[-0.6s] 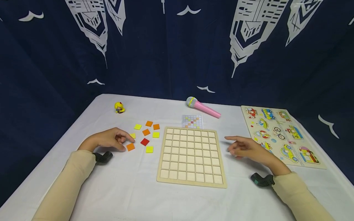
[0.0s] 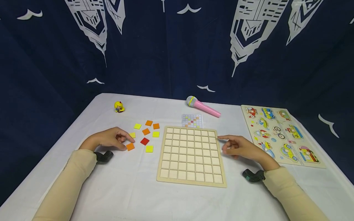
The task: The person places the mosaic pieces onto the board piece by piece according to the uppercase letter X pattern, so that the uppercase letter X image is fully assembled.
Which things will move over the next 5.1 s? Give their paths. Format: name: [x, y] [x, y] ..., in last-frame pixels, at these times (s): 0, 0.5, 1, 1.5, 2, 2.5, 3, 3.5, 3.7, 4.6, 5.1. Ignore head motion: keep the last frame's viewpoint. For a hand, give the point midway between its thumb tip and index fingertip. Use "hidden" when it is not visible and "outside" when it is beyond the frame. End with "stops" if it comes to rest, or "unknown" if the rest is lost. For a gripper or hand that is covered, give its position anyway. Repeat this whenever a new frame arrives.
orange square mosaic tile: [131, 147] [132, 147] [132, 146] [141, 141] [152, 138] [163, 135] [171, 133] [175, 136] stops
left hand: [134, 147] [134, 147] [135, 147] [143, 143] [153, 139] [165, 137] [172, 135] [177, 137] [177, 137] [176, 136] [165, 131]

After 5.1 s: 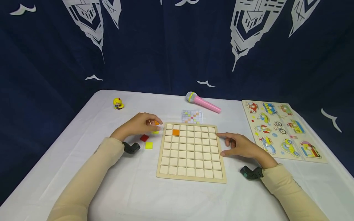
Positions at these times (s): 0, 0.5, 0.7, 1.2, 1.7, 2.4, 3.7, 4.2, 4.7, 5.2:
yellow square mosaic tile: [131, 133] [131, 133] [131, 133] [131, 133] [131, 133] [134, 131] [156, 129] [172, 128] [187, 129] [200, 129]
left hand: [164, 128] [145, 126] [139, 127] [135, 130] [135, 132] [136, 132] [158, 130] [173, 130] [188, 130] [201, 130]

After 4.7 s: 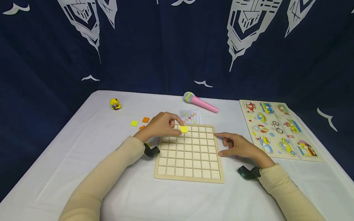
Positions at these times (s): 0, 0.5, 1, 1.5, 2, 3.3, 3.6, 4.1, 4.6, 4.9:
yellow square mosaic tile: [184, 129] [197, 129] [203, 129] [203, 134] stops
left hand: [185, 130] [198, 130] [205, 130] [205, 134] [204, 135] [186, 133] [176, 128] [154, 120] [140, 119] [137, 121]

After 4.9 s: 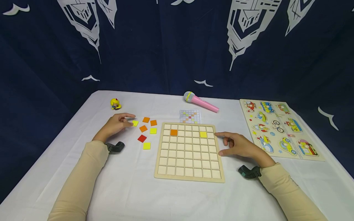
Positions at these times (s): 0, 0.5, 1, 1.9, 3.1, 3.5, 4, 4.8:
orange square mosaic tile: [143, 128] [143, 128] [143, 128] [143, 129] [154, 128] [163, 132] [169, 138] [180, 138]
left hand: [138, 121] [136, 124] [137, 124] [146, 128] [156, 129] [164, 133] [171, 139] [180, 139]

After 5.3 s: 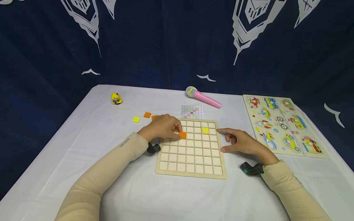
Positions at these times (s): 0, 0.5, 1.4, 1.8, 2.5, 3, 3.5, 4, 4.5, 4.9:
yellow square mosaic tile: [148, 142] [148, 142] [148, 142] [148, 142] [152, 141] [155, 138] [161, 136] [170, 134] [185, 134] [195, 134]
left hand: [184, 136] [181, 134] [154, 139] [150, 139] [153, 142] [155, 139] [161, 137] [170, 136] [185, 135] [196, 134]

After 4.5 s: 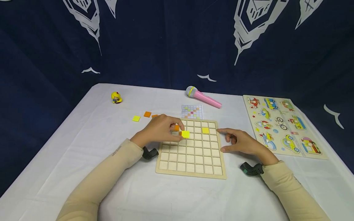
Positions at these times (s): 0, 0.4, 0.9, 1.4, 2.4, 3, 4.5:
yellow square mosaic tile: [185, 134] [195, 134] [199, 134] stops
left hand: [186, 135] [196, 134] [200, 135] [199, 136] [196, 136] [176, 141] [145, 134]

